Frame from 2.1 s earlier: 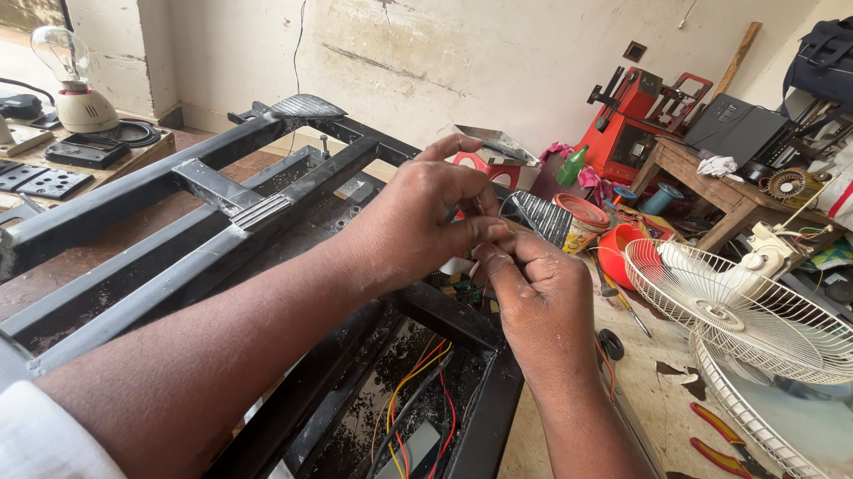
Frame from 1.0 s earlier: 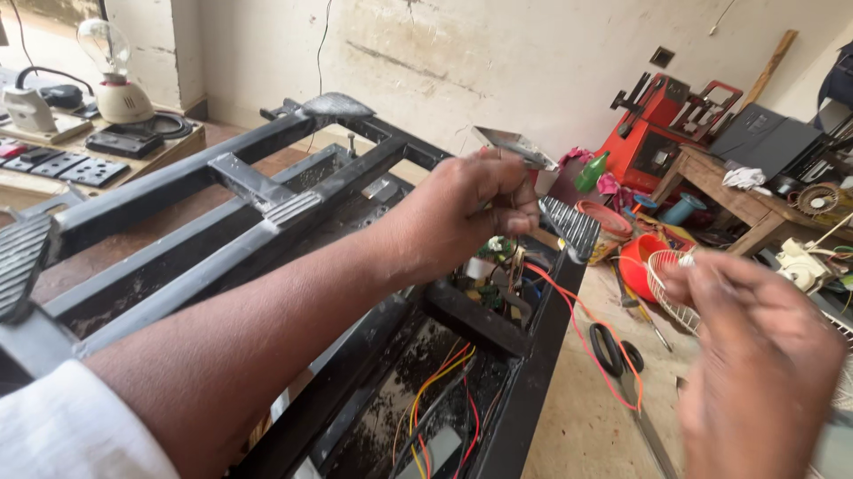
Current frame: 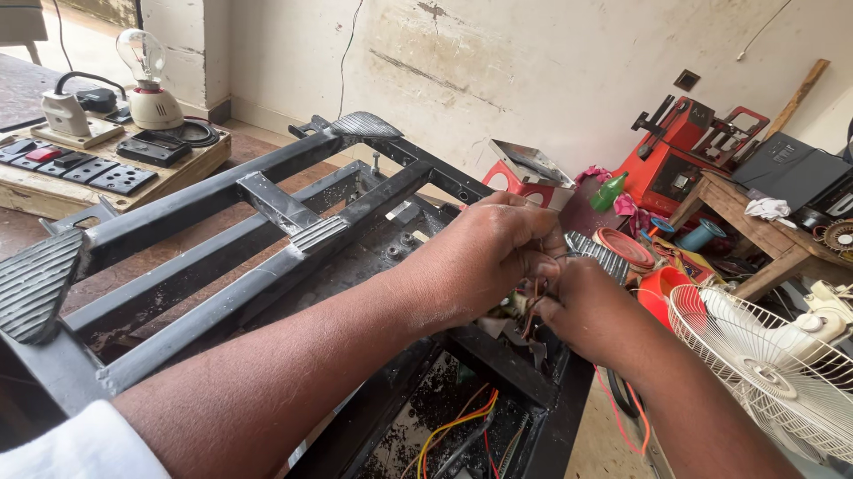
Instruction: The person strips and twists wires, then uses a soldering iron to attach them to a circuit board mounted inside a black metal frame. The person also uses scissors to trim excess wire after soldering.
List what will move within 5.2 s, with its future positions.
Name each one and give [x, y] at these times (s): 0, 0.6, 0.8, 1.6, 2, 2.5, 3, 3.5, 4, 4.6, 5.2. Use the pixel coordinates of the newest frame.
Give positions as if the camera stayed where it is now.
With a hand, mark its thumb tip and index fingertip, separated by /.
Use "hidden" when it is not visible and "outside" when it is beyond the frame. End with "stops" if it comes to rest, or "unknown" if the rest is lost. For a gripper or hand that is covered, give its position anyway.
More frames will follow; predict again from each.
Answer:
brown and black wire lead: [536, 286] [521, 275] [517, 269] [521, 248] [488, 164] [503, 159] [507, 160] [509, 162] [495, 162] [501, 161] [507, 160]
orange and pink wire loop: [626, 410] [596, 390] [563, 352] stops
left hand: [553, 269]/[543, 263] [537, 264]/[531, 255] [534, 245]/[524, 242] [542, 228]/[534, 235] [483, 173]/[479, 172] [485, 190]/[492, 175] [485, 191]/[493, 172] [495, 174]/[496, 175] [475, 190]/[481, 179] [488, 186]/[491, 170] [484, 190]/[489, 178]
right hand: [535, 304]/[531, 294] [524, 329]/[499, 316] [544, 286]/[529, 264] [549, 319]/[523, 320] [553, 348]/[539, 353] [538, 360]/[521, 356] [500, 351]/[484, 336] [542, 321]/[523, 323] [547, 323]/[538, 330] [498, 317]/[491, 317] [505, 300]/[503, 294]

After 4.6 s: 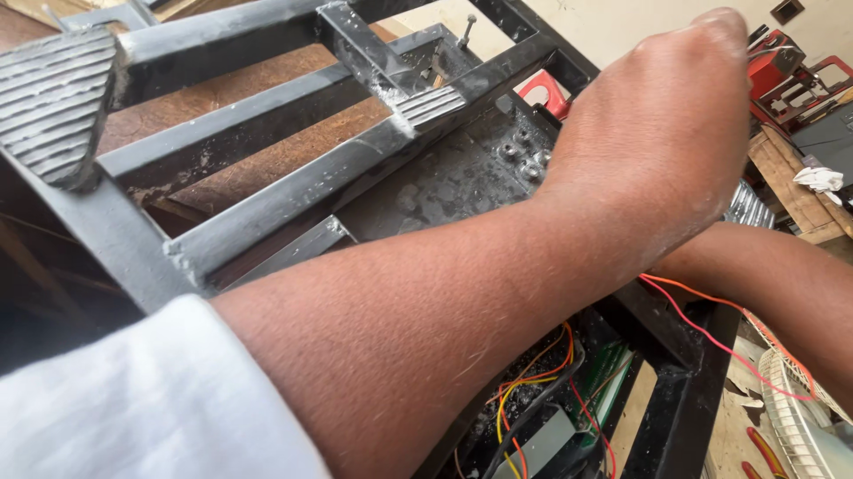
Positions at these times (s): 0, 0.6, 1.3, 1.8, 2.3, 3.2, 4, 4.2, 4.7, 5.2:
brown and black wire lead: [745, 64] [757, 64] [742, 74] [733, 80] [713, 82] [743, 130] [730, 179] [714, 174] [721, 179] [719, 203]
blue wire pair: hidden hidden [709, 249] [725, 216] [752, 221] [756, 327] stops
left hand: [699, 99]/[709, 76] [699, 104]/[706, 88] [698, 114]/[699, 99] [716, 95]/[685, 109] [698, 96]/[671, 106] [734, 145]/[706, 153] [704, 186]/[703, 192] [696, 183]/[691, 189] [669, 194]/[682, 195] [687, 211]/[692, 210]
right hand: [593, 259]/[581, 255] [606, 242]/[601, 233] [700, 201]/[714, 183] [821, 234]/[815, 220] outside/[851, 246] outside [620, 226]/[608, 222] [611, 223]/[593, 219] [596, 229]/[584, 229] [589, 226]/[585, 221]

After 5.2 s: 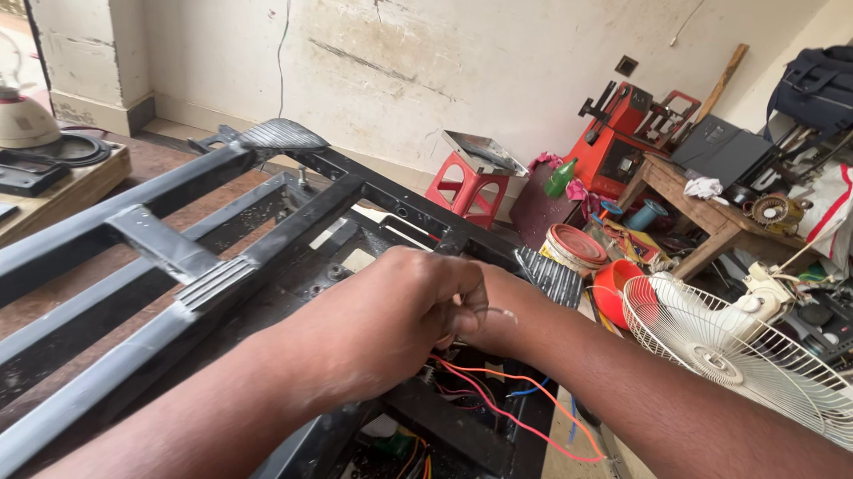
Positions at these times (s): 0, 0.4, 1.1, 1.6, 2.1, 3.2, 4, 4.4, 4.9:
left hand: [453, 325]/[463, 321] [460, 325]/[450, 326] [471, 333]/[466, 329] [472, 329]/[475, 318] [474, 331]/[480, 317] [472, 334]/[471, 335] [469, 335]/[464, 328] [453, 330]/[462, 328] [452, 331]/[459, 326]
right hand: [431, 332]/[432, 325] [492, 276]/[482, 279] [428, 335]/[428, 327] [433, 334]/[417, 323] [442, 336]/[427, 328] [458, 335]/[446, 333] [431, 332]/[420, 316] [421, 329]/[434, 319] [422, 328]/[423, 313]

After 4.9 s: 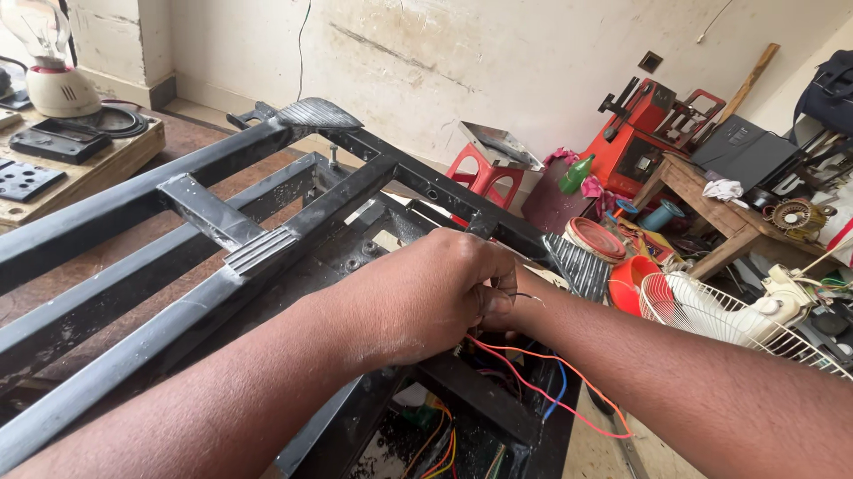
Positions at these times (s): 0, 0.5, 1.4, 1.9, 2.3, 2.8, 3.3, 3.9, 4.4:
brown and black wire lead: [509, 294] [508, 292] [507, 295] [507, 297] [506, 296] [507, 297] [508, 299] [503, 299] [481, 284]
blue wire pair: [561, 383] [561, 383] [561, 383] [561, 383] [561, 383] [561, 383] [561, 383] [565, 360] [564, 366]
left hand: [489, 310]/[495, 306] [491, 303]/[498, 303] [487, 303]/[488, 309] [505, 309]/[494, 306] [503, 311]/[494, 305] [512, 312]/[505, 301] [513, 317]/[501, 307] [513, 317]/[497, 308] [497, 263]/[483, 265]
right hand: [450, 309]/[448, 296] [457, 305]/[459, 287] [466, 332]/[456, 330] [472, 325]/[457, 316] [476, 314]/[469, 295] [490, 305]/[488, 280] [482, 315]/[496, 302] [532, 298]/[526, 285] [502, 274]/[497, 264]

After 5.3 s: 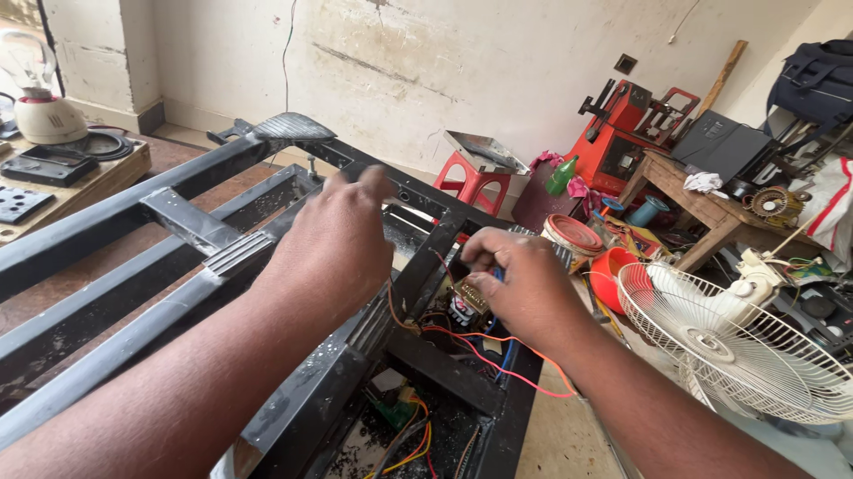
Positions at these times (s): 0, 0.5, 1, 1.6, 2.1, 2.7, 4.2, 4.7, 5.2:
brown and black wire lead: [392, 299] hidden hidden hidden hidden hidden [432, 278] [473, 259] [533, 232]
small green circuit board with transformer: [467, 302] [467, 302] [467, 302] [467, 302] [467, 302] [467, 302] [467, 302] [441, 310] [476, 304]
blue wire pair: [500, 279] [503, 284] [501, 274] [498, 264] [505, 250] [528, 259] [545, 280] stops
orange and pink wire loop: [507, 355] [507, 355] [507, 355] [507, 355] [507, 355] [507, 355] [507, 355] [507, 355] [556, 419]
left hand: [368, 236]/[386, 207] [430, 275]/[420, 275] [457, 293]/[451, 268] [451, 281]/[455, 261] [451, 280]/[453, 264] [442, 285]/[442, 269] [415, 251]/[417, 213] [474, 265]/[467, 226] [537, 257]/[535, 206]
right hand: [474, 279]/[469, 260] [479, 286]/[464, 264] [479, 286]/[483, 232] [506, 266]/[502, 257] [510, 249]/[518, 248] [564, 229]/[567, 223] [571, 301]/[579, 276] [428, 338]/[424, 289] [463, 348]/[464, 295]

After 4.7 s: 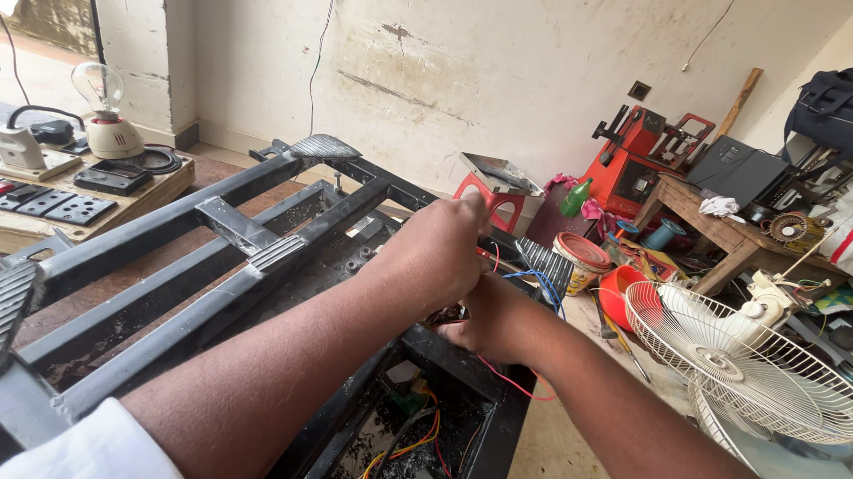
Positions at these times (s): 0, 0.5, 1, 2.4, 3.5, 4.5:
brown and black wire lead: [478, 262] [527, 236] [496, 248] [615, 252] [629, 334] hidden
small green circuit board with transformer: [450, 313] [482, 308] [482, 289] [508, 296] [496, 280] [498, 275]
orange and pink wire loop: [522, 382] [551, 406] [559, 421] [558, 377] [568, 396] [612, 411]
left hand: [479, 267]/[473, 234] [530, 257]/[528, 214] [486, 224]/[461, 195] [514, 349]/[480, 314] [485, 309]/[469, 293] [495, 302]/[469, 287]
right hand: [438, 334]/[435, 291] [469, 343]/[471, 297] [477, 299]/[485, 286] [536, 282]/[522, 276] [615, 346]/[630, 274] [546, 467]/[575, 458]

